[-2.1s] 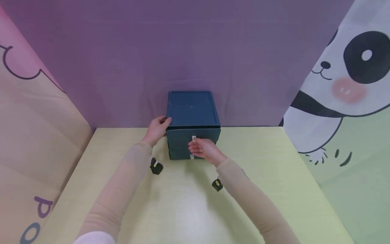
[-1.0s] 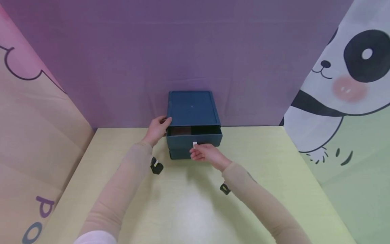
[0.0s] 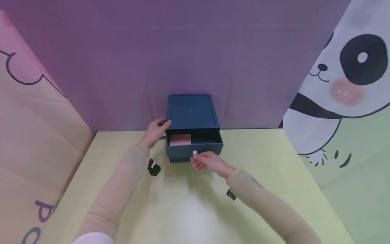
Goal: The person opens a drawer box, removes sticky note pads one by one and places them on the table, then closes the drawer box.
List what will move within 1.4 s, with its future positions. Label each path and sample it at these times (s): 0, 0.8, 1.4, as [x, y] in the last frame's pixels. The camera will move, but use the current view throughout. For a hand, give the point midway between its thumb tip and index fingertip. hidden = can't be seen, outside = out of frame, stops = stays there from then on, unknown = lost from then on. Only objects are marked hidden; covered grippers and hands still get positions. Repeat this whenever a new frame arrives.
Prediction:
right hand: [194, 159] [194, 162] [195, 167]

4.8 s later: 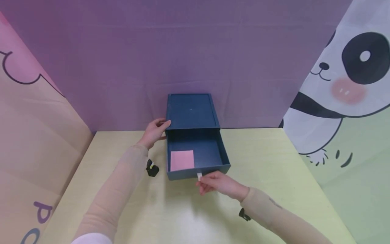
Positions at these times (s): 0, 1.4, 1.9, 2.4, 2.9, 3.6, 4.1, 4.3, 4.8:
right hand: [199, 184] [199, 158] [181, 133] [175, 144] [185, 155] [189, 157] stops

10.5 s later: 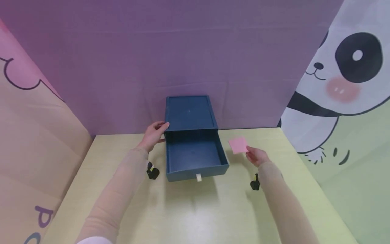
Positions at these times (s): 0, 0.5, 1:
pink sticky note pad: [239, 145] [240, 150] [242, 156]
right hand: [247, 147] [248, 153] [251, 159]

